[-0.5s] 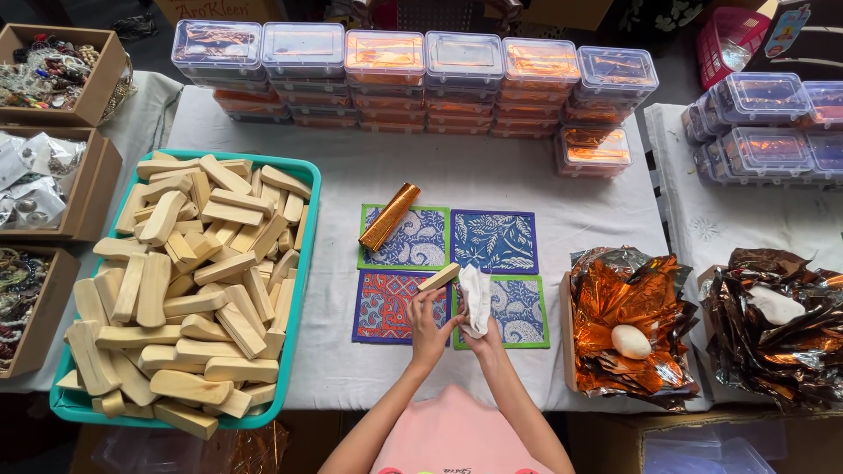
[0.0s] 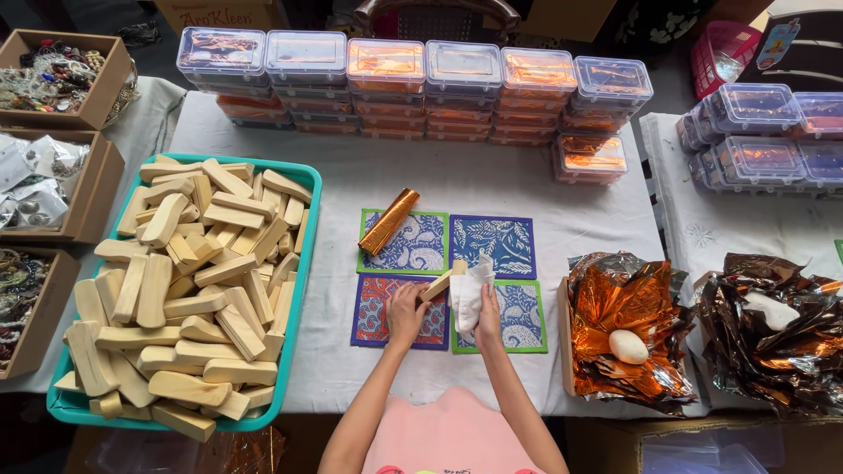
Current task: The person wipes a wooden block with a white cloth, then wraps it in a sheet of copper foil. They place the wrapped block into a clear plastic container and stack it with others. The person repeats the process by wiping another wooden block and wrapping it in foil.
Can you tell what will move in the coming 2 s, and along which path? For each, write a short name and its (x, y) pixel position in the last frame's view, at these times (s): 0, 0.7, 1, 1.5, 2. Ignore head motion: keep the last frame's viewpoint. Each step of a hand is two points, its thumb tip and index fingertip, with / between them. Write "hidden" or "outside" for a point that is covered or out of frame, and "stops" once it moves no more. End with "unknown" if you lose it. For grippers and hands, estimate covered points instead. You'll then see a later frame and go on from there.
light wooden block: (441, 282) (470, 301) (464, 303) (447, 311) (430, 275)
white cloth: (468, 294) (477, 288) (469, 293) (457, 296) (486, 306)
left hand: (429, 302)/(425, 283) (470, 326)/(461, 302) (466, 327)/(442, 293) (445, 308)/(438, 286) (419, 284)/(415, 279)
right hand: (486, 286)/(480, 275) (489, 288)/(473, 282) (477, 292)/(464, 286) (457, 299)/(451, 299) (505, 297)/(489, 278)

